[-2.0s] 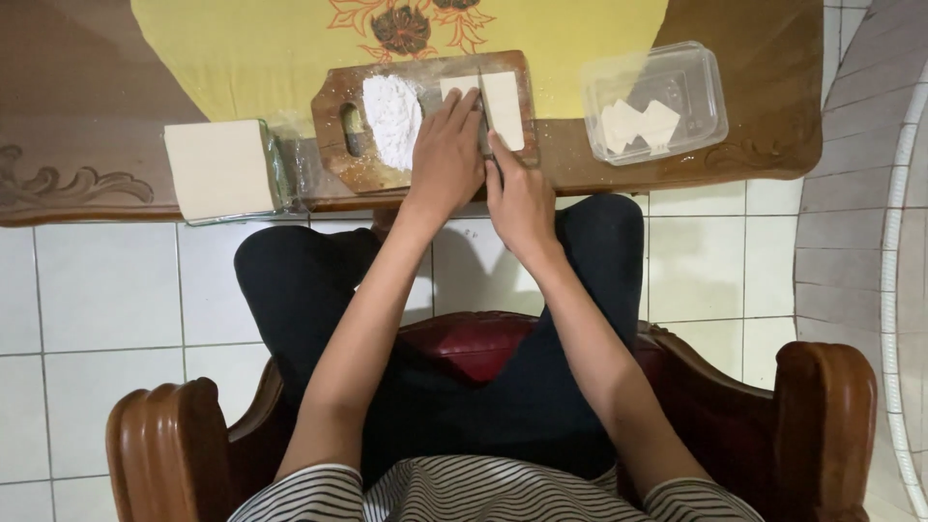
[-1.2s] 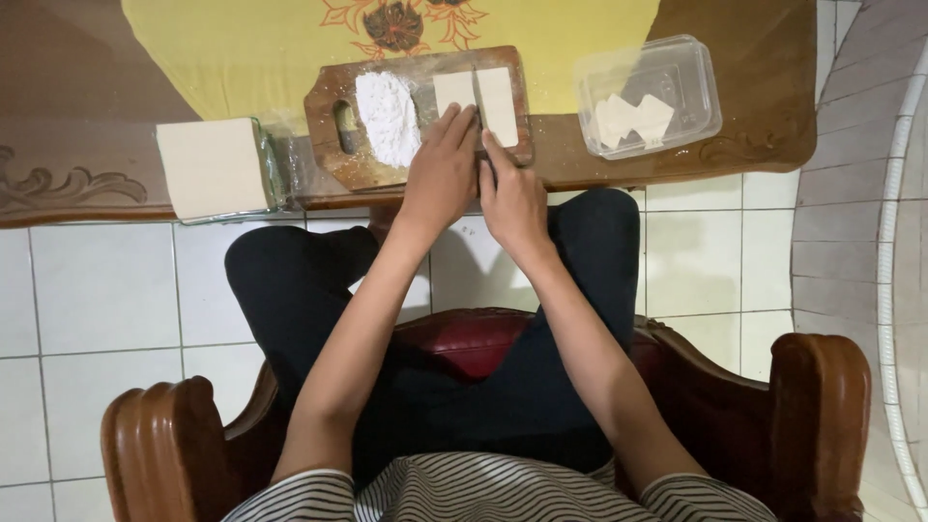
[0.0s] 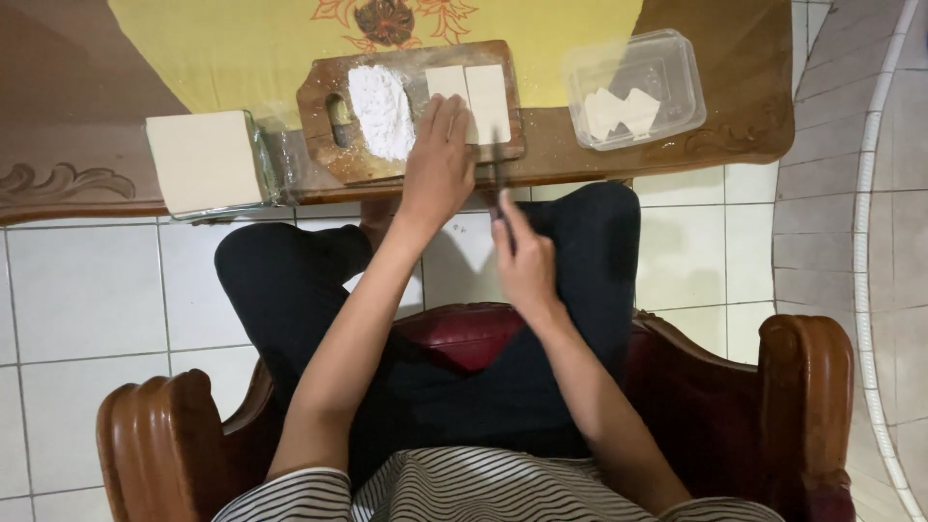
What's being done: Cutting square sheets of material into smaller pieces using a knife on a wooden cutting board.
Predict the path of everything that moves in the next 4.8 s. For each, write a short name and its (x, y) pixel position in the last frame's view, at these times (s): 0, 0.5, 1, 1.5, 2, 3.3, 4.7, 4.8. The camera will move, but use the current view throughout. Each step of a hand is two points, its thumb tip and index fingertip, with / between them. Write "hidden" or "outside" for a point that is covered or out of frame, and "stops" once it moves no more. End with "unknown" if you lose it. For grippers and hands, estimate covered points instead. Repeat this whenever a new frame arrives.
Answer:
black-handled knife: (499, 186) (515, 174) (499, 179) (524, 168) (534, 174) (523, 174) (491, 176) (491, 176)
cut cream sheet pieces: (468, 101) (468, 103) (467, 100) (488, 100) (499, 124) (493, 126) (472, 128) (471, 127)
left hand: (471, 151)/(468, 111) (452, 138)/(449, 91) (463, 136)/(459, 91) (493, 136)/(492, 97) (485, 154)/(492, 107) (484, 150)/(497, 114) (465, 179)/(461, 152) (469, 179)/(462, 153)
right hand: (497, 226)/(505, 193) (513, 198)/(513, 166) (503, 200)/(499, 168) (522, 189)/(524, 157) (533, 189)/(533, 160) (521, 195)/(518, 162) (494, 207)/(490, 172) (494, 208)/(489, 174)

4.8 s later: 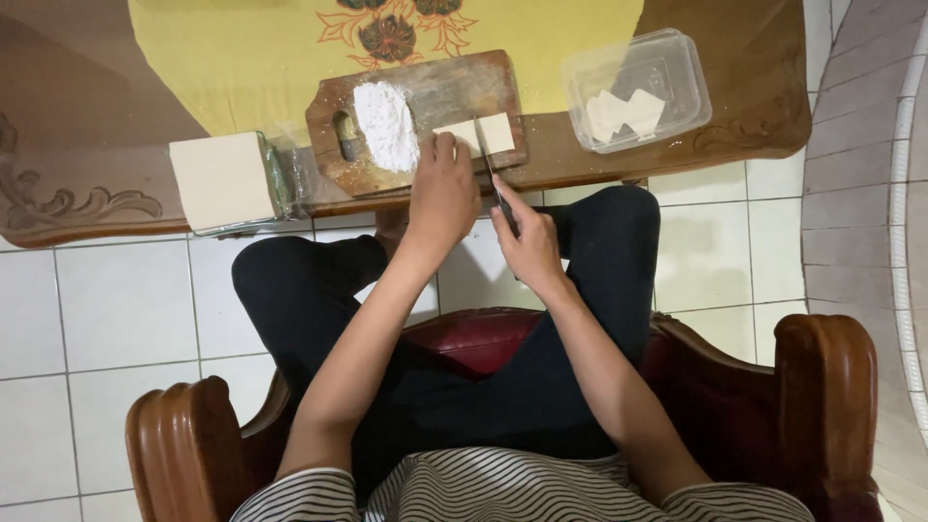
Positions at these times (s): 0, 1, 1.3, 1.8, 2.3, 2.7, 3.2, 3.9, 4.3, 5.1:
black-handled knife: (494, 183) (491, 182) (528, 184) (525, 181) (526, 177) (530, 173) (533, 171) (488, 179) (488, 180) (486, 168)
right hand: (499, 214)/(492, 181) (498, 216)/(490, 181) (522, 199)/(521, 165) (522, 199)/(521, 167) (527, 194)/(522, 166) (532, 193)/(527, 164) (533, 193)/(531, 161) (498, 211)/(489, 177) (497, 210)/(489, 176) (495, 199)/(490, 170)

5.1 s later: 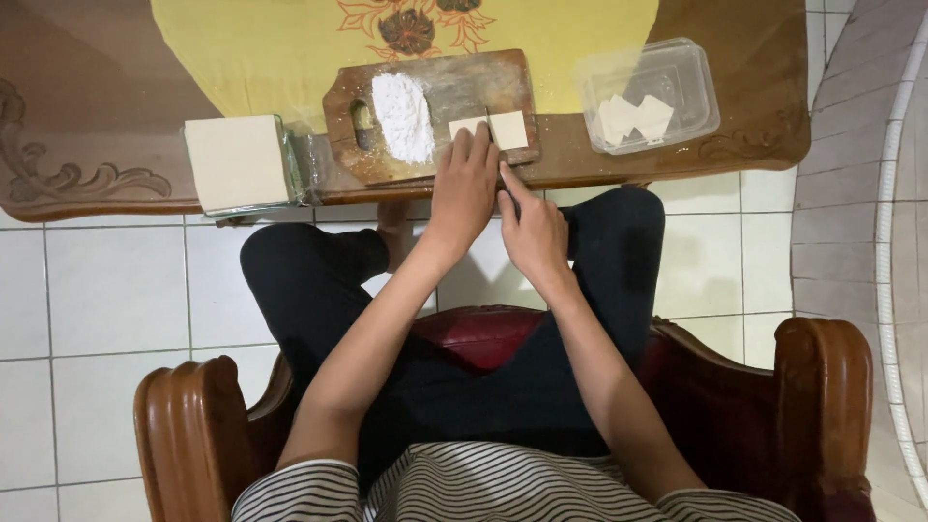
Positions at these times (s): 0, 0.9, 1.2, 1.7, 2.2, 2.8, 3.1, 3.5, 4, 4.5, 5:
black-handled knife: (499, 164) (496, 152) (490, 133) (504, 186) (547, 168) (531, 172) (539, 172) (536, 174) (549, 170) (540, 179) (533, 186)
cut cream sheet pieces: (490, 132) (491, 131) (491, 130) (492, 130) (497, 133) (501, 129) (500, 133) (500, 133) (509, 147) (508, 142) (502, 134)
left hand: (490, 180)/(490, 149) (487, 171)/(490, 154) (485, 167)/(490, 151) (480, 174)/(486, 149) (475, 177)/(478, 131) (457, 142)/(490, 122) (499, 159)/(493, 116) (506, 160)/(492, 116) (506, 179)/(505, 127) (496, 150)/(498, 143) (486, 143)/(499, 120)
right hand: (507, 195)/(503, 166) (503, 184)/(500, 158) (497, 168)/(489, 135) (506, 223)/(504, 190) (549, 190)/(550, 160) (531, 192)/(533, 161) (539, 190)/(542, 160) (536, 197)/(534, 166) (548, 190)/(550, 158) (538, 197)/(538, 165) (528, 200)/(527, 170)

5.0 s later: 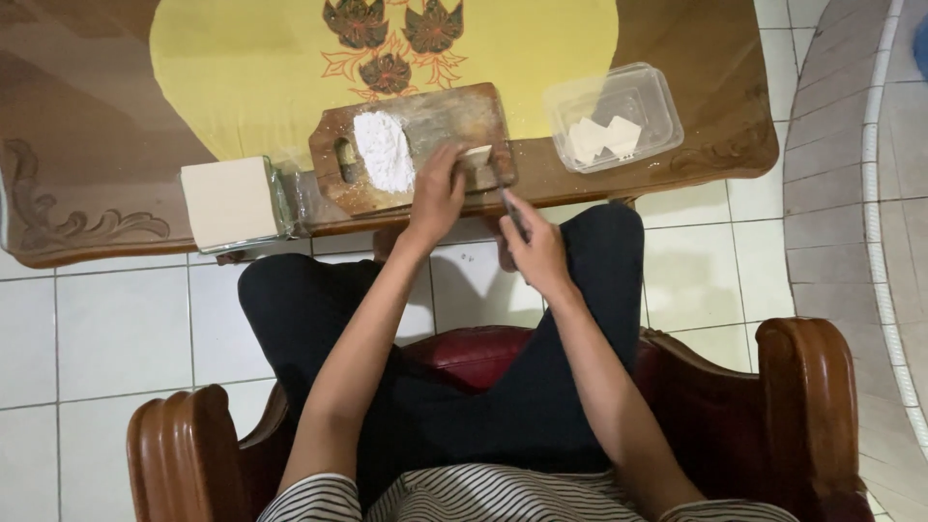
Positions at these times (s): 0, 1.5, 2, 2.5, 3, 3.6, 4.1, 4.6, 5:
black-handled knife: (509, 206) (691, 142) (669, 137) (581, 170) (614, 186) (686, 180) (686, 192) (748, 213) (746, 209)
cut cream sheet pieces: (476, 160) (492, 172) (525, 204) (523, 204) (521, 192) (592, 121) (582, 134) (662, 73) (606, 118)
clear plastic lid: (609, 119) (609, 119) (608, 114) (608, 117) (610, 115) (647, 115) (649, 112) (742, 134) (739, 133)
left hand: (462, 169)/(472, 147) (487, 166)/(489, 147) (522, 197)/(531, 181) (521, 197)/(530, 181) (519, 194)/(524, 173) (585, 125)/(590, 96) (578, 137)/(573, 97) (653, 74)/(648, 23) (590, 115)/(604, 94)
right hand: (505, 219)/(502, 191) (641, 156)/(654, 171) (618, 159)/(645, 167) (570, 169)/(595, 180) (588, 157)/(608, 184) (652, 149)/(677, 153) (641, 149)/(656, 186) (699, 166)/(696, 201) (695, 166)/(697, 196)

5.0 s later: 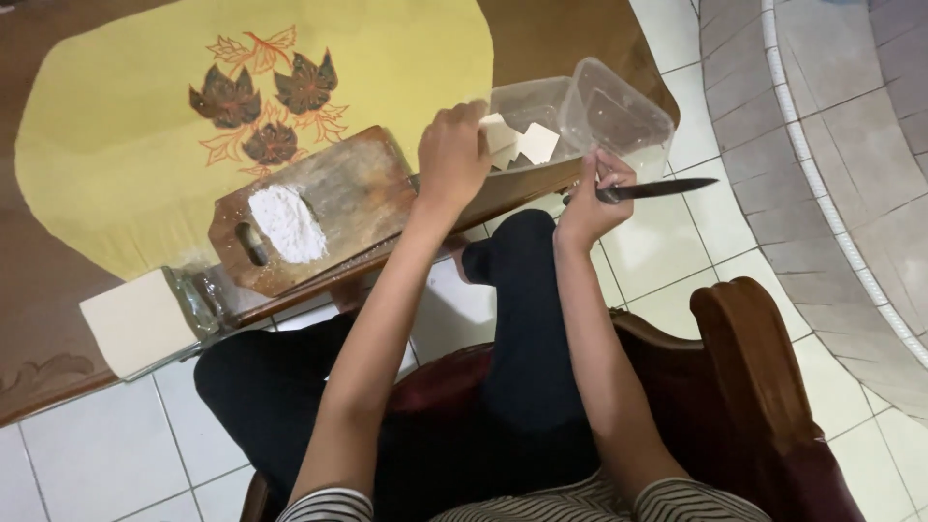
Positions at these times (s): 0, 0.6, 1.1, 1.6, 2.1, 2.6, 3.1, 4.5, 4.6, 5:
black-handled knife: (648, 188) (563, 169) (555, 157) (564, 150) (534, 151) (499, 168) (511, 167) (503, 188) stops
clear plastic lid: (619, 119) (520, 130) (512, 130) (508, 131) (507, 129) (506, 129) (504, 129) (487, 138) stops
clear plastic container: (534, 125) (534, 125) (499, 158) (491, 159) (485, 160) (484, 157) (483, 155) (459, 155) (460, 156) (459, 163)
left hand: (478, 134)/(486, 110) (448, 201)/(455, 175) (293, 234)/(298, 224) (266, 241)/(270, 236) (243, 251)/(252, 244) (254, 250)/(262, 243) (246, 251)/(255, 245) (187, 291)/(85, 305) stops
right hand: (591, 158)/(600, 188) (504, 168)/(537, 192) (500, 169)/(527, 188) (505, 169)/(527, 184) (503, 176)/(516, 164) (494, 176)/(511, 182) (501, 168)/(519, 177) (501, 187)/(511, 193) stops

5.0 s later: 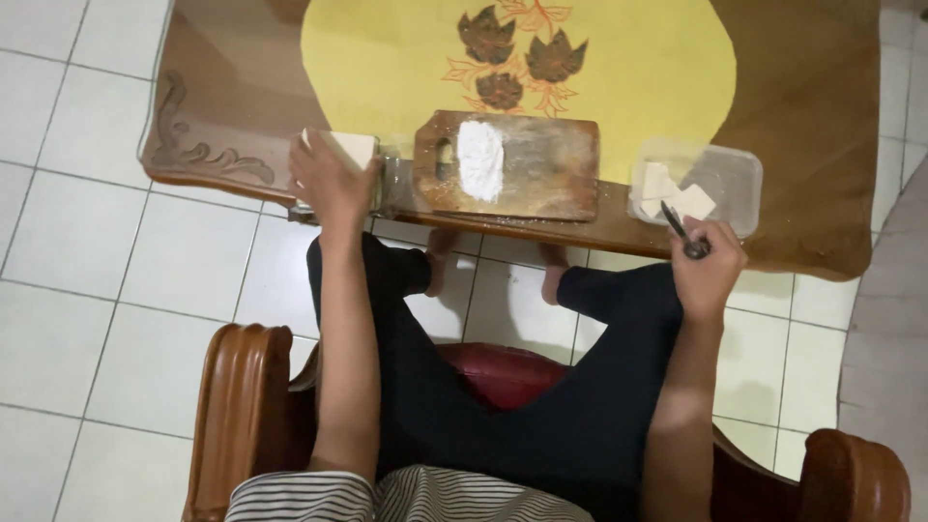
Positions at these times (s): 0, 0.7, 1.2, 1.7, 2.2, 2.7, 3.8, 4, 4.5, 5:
black-handled knife: (683, 232) (684, 231) (687, 230) (689, 228) (689, 228) (692, 230) (582, 167) (584, 172) (584, 183) (565, 183)
whole square cream sheet: (342, 152) (343, 153) (329, 149) (301, 141) (300, 144) (399, 139) (504, 162) (506, 157) stops
left hand: (380, 162)/(311, 131) (356, 161)/(348, 163) (344, 159)/(336, 163) (327, 152)/(323, 161) (308, 137)/(308, 151) (353, 128)/(371, 107) (453, 144)/(486, 107) (451, 135)/(498, 112) (500, 162)/(511, 122) (495, 144)/(508, 107)
right hand: (673, 229)/(690, 245) (675, 225)/(689, 241) (675, 226)/(692, 242) (679, 225)/(696, 241) (676, 226)/(696, 242) (680, 225)/(697, 243) (545, 184)/(549, 178) (540, 190)/(548, 181) (536, 188)/(540, 186) (530, 191)/(530, 195)

